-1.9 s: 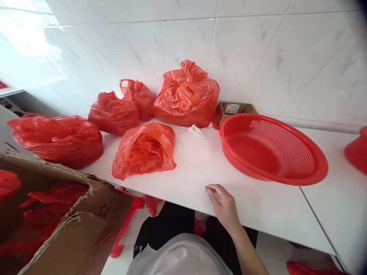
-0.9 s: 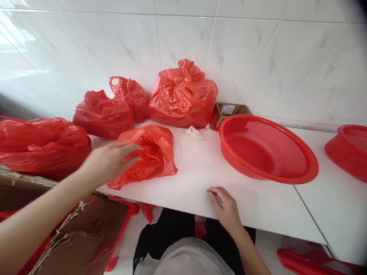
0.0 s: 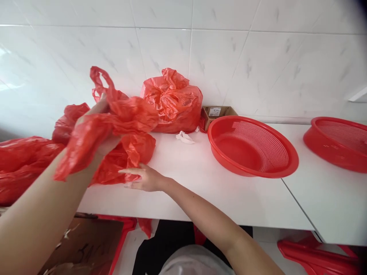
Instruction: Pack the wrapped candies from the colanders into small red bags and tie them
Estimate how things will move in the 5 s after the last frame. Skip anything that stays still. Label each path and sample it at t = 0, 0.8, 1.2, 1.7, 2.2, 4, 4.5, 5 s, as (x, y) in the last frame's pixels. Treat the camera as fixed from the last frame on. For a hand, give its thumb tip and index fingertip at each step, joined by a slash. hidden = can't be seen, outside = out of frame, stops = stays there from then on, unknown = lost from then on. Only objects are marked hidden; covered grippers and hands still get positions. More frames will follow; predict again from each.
small red plastic bag: (118, 173) (203, 182) (209, 187) (215, 189) (206, 190) (206, 181) (263, 188) (246, 233)
open red bag of spare bags: (126, 158) (113, 161) stops
red plastic colander: (339, 143) (339, 143) (339, 143) (339, 143) (339, 143) (366, 153) outside (294, 164)
right hand: (126, 188)/(123, 171) (232, 185)/(231, 183) (248, 186)/(246, 184) (257, 192)/(254, 191) (221, 201)/(209, 184) (339, 159)/(343, 159) outside outside/(362, 217)

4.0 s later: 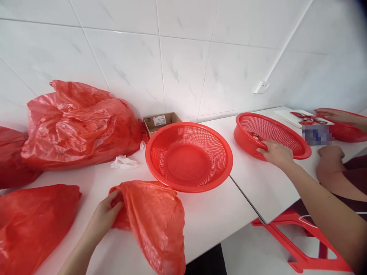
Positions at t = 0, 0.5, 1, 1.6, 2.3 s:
small red plastic bag: (155, 218) (213, 198) outside (157, 268) outside
red plastic colander: (270, 137) (312, 120) (200, 209) (198, 164) (196, 162)
red and black wrapped candy: hidden (284, 140) (284, 140) (284, 140) (198, 160)
left hand: (127, 200)/(130, 193) (191, 174)/(195, 167) (153, 237)/(166, 228) (113, 251)/(123, 228) (94, 269)/(104, 238)
right hand: (258, 145)/(260, 144) (303, 163)/(293, 154) (290, 261)/(270, 259) (189, 197)/(186, 180) (194, 170)/(194, 166)

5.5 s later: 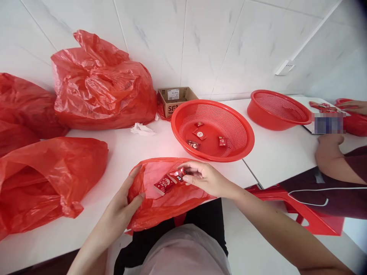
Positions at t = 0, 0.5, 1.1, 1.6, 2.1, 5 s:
red patterned wrapped candy: (222, 141) (222, 141) (222, 141) (222, 141) (222, 141) (168, 181)
left hand: (144, 187)/(140, 165) (145, 187)/(141, 165) (141, 216)/(133, 183) (140, 211)/(135, 181) (140, 201)/(138, 175) unknown
right hand: (183, 179)/(177, 172) (189, 172)/(181, 167) (195, 149)/(193, 150) (202, 141)/(196, 133) unknown

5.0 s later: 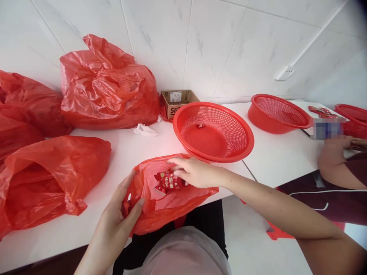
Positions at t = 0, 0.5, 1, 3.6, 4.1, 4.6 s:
small red plastic bag: hidden (166, 193) (167, 191) (132, 205) (174, 188) (166, 177)
red patterned wrapped candy: (171, 181) (165, 189) (165, 189) hidden hidden hidden
right hand: (175, 173)/(165, 165) (208, 133)/(199, 123) (203, 134)/(205, 132) (235, 119)/(238, 126) (239, 113)/(246, 122) (238, 113)/(240, 119)

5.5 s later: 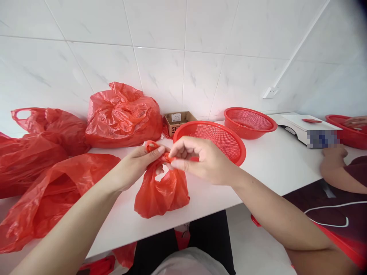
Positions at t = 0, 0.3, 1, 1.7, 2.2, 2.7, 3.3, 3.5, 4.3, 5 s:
small red plastic bag: (162, 189) (166, 183) (173, 178) (173, 195) (185, 204) (179, 185) (157, 194) (160, 188) (167, 184) (171, 194)
left hand: (166, 149)/(168, 161) (157, 167)/(168, 167) (153, 207)/(162, 209) (166, 172)/(170, 177) (182, 189)/(175, 198) (182, 181)/(180, 181) (154, 164)/(157, 167) (153, 161)/(155, 168) (166, 165)/(168, 170) (169, 175)/(160, 170)
right hand: (173, 164)/(171, 161) (172, 154)/(161, 147) (188, 142)/(191, 151) (165, 167)/(165, 174) (173, 141)/(181, 155) (172, 136)/(180, 152) (174, 132)/(174, 145) (175, 129)/(176, 142) (174, 150)/(172, 151) (168, 178)/(166, 175)

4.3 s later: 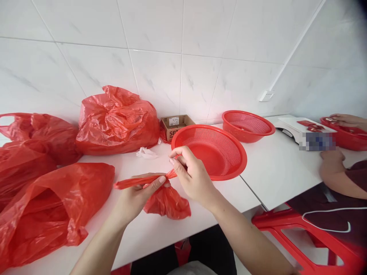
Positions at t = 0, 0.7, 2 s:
small red plastic bag: (166, 200) (171, 211) (159, 214)
left hand: (164, 178)/(167, 182) (168, 189)/(158, 184) (162, 192)/(163, 191)
right hand: (174, 162)/(171, 162) (167, 191)/(164, 188) (171, 195)/(168, 194)

